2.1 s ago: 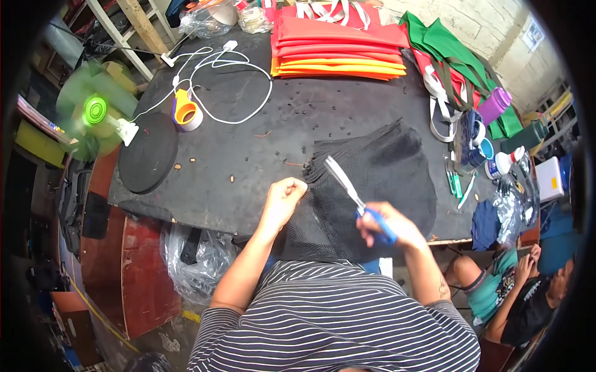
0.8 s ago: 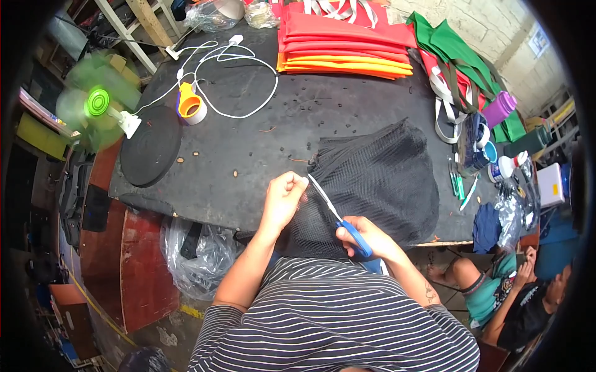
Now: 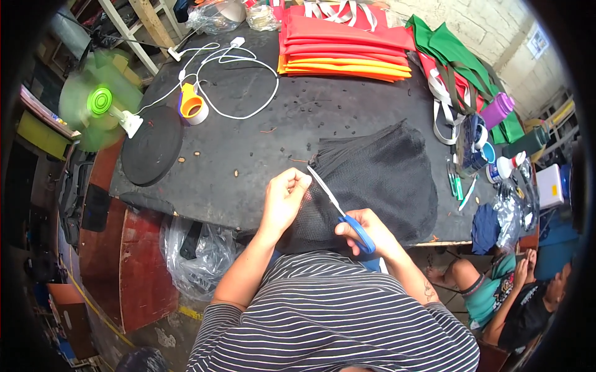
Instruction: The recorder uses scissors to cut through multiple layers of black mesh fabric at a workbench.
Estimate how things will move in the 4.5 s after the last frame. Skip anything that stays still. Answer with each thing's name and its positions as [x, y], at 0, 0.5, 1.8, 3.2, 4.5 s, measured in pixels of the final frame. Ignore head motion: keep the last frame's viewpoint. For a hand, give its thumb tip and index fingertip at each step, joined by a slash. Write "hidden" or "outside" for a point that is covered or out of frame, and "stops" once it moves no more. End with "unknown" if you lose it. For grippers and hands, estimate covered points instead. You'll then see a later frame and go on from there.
blue-handled scissors: [344, 216] [421, 107] [371, 194] [348, 212] [348, 207]
left hand: [309, 179]/[308, 187] [344, 175]/[341, 150] [309, 181]/[311, 186] [308, 186]/[311, 184] [315, 190]/[320, 184]
right hand: [335, 228]/[344, 235] [394, 135]/[396, 122] [372, 207]/[370, 218] [342, 226]/[350, 231] [345, 227]/[362, 223]

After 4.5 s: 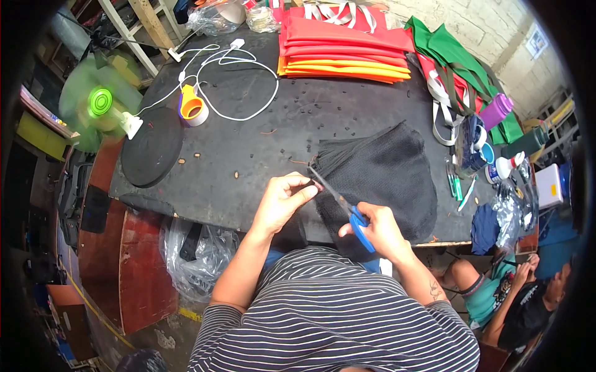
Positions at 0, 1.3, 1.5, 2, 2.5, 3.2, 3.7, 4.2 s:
blue-handled scissors: [348, 208] [344, 140] [342, 120] [545, 108] [467, 118] [357, 234] [350, 227] [342, 220]
black mesh fabric: [372, 186] [358, 201] [354, 200] [389, 193] [378, 194] [373, 188] stops
left hand: [315, 191]/[320, 185] [266, 183]/[264, 178] [306, 149]/[301, 139] [347, 222]/[344, 214] [323, 198]/[324, 196] [313, 184]/[315, 189] stops
right hand: [345, 229]/[362, 224] [322, 171]/[328, 155] [321, 163]/[330, 140] [532, 98]/[536, 84] [453, 131]/[470, 137] [353, 258]/[357, 254] [351, 242]/[351, 245] [340, 234]/[344, 241]

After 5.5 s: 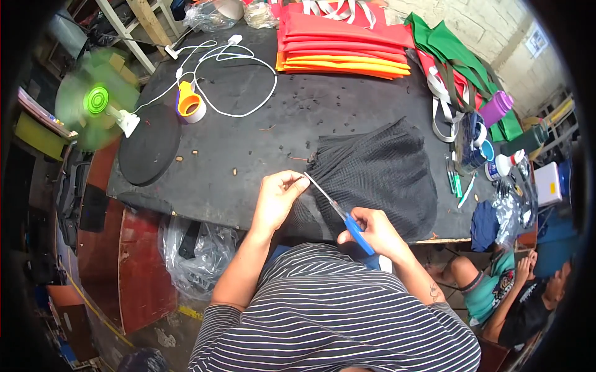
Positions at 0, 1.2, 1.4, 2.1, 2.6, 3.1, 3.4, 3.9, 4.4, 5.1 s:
blue-handled scissors: [344, 216] [469, 75] [472, 77] [495, 106] [454, 143] [360, 223] [351, 224] [345, 218] [342, 222] [370, 164]
black mesh fabric: [371, 184] [389, 181] [389, 183] [387, 186] [376, 187] [374, 183] [373, 183] [372, 183] [371, 184] [388, 190]
left hand: [307, 182]/[308, 181] [329, 195]/[311, 170] [307, 213]/[306, 211] [298, 196]/[299, 195] [310, 188]/[311, 193] [313, 182]/[315, 188] [312, 184]/[315, 189] [311, 183]/[315, 188] [310, 183]/[309, 188] [339, 169]/[338, 162]
right hand: [339, 240]/[356, 231] [446, 96]/[448, 82] [459, 104]/[464, 91] [483, 140]/[482, 122] [441, 148]/[448, 151] [361, 232]/[356, 244] [351, 234]/[354, 247] [342, 230]/[348, 240] [337, 237]/[342, 240] [332, 201]/[345, 171]

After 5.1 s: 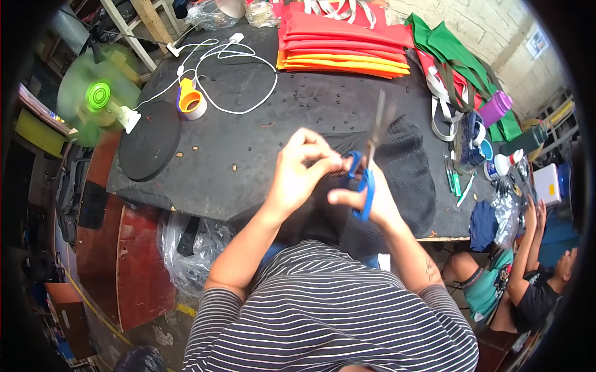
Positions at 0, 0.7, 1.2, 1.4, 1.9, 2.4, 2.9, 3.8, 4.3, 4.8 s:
blue-handled scissors: [368, 160] [527, 45] [426, 123] [370, 190] [351, 217] [347, 213] [354, 205] [332, 204] [331, 205] [357, 136]
black mesh fabric: [386, 186] [386, 181] [372, 187] [368, 180] [371, 179] [372, 181] [372, 181] [372, 180] [372, 182] [357, 211]
left hand: [337, 164]/[337, 158] [336, 208]/[336, 195] [305, 179]/[310, 181] [301, 180]/[309, 184] [306, 180]/[311, 180] [310, 183]/[314, 181] [304, 178]/[309, 179] [298, 177]/[290, 163] [300, 180]/[291, 161] [345, 133]/[337, 105]
right hand: [331, 196]/[343, 166] [505, 57]/[503, 60] [413, 130]/[421, 139] [371, 210]/[372, 212] [355, 226]/[352, 239] [349, 224]/[349, 235] [349, 216]/[354, 224] [329, 236]/[352, 218] [329, 232]/[352, 220] [329, 169]/[341, 153]

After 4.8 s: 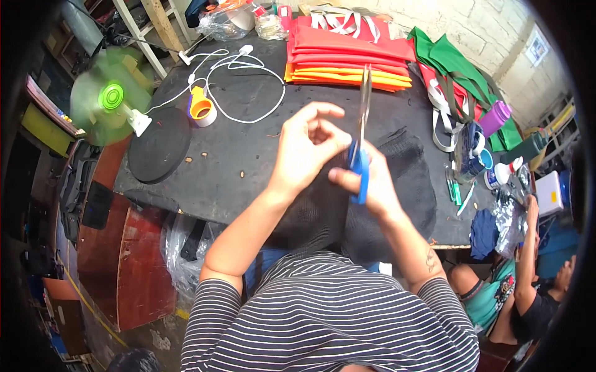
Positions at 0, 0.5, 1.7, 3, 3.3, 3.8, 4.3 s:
blue-handled scissors: [359, 144] [484, 77] [367, 220] [344, 222] [354, 186] [405, 111] [434, 50]
black mesh fabric: [359, 214] [387, 189] [377, 189] [373, 187] [382, 188] [367, 193] [381, 179]
left hand: [348, 141]/[341, 115] [334, 197]/[325, 197] [315, 186]/[317, 189] [309, 186]/[313, 187] [318, 174]/[315, 174] [318, 170]/[302, 145] [333, 189]/[343, 179]
right hand: [332, 174]/[344, 160] [458, 84]/[462, 72] [372, 236]/[367, 241] [340, 235]/[347, 242] [323, 217]/[339, 198] [371, 137]/[379, 125] [417, 63]/[415, 54]

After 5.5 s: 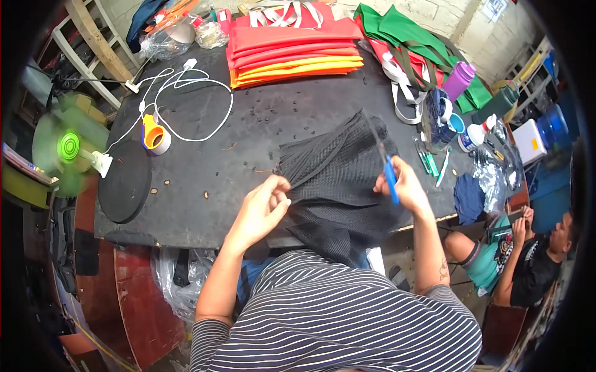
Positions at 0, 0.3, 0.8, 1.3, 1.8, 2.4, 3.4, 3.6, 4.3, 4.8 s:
blue-handled scissors: [386, 163] [392, 148] [377, 163] [422, 127] [405, 140] [396, 145] [398, 152] [415, 153] [496, 71] [404, 88]
black mesh fabric: [343, 188] [342, 178] [344, 179] [357, 188] [356, 183] [358, 184] [357, 184] [357, 185] [361, 182] [349, 184]
left hand: [288, 204]/[287, 190] [350, 219]/[355, 203] [370, 192]/[384, 172] [363, 159]/[359, 147] [360, 131]/[362, 135] [366, 125]/[370, 130] [371, 131]/[376, 136] [372, 131]/[375, 135] [322, 225]/[320, 206] [288, 190]/[289, 200]
right hand: [380, 187]/[385, 174] [380, 163]/[390, 160] [353, 213]/[358, 170] [399, 159]/[406, 140] [394, 161]/[412, 153] [392, 173]/[410, 154] [395, 176]/[415, 165] [400, 163]/[418, 159] [466, 87]/[474, 77] [393, 104]/[406, 100]

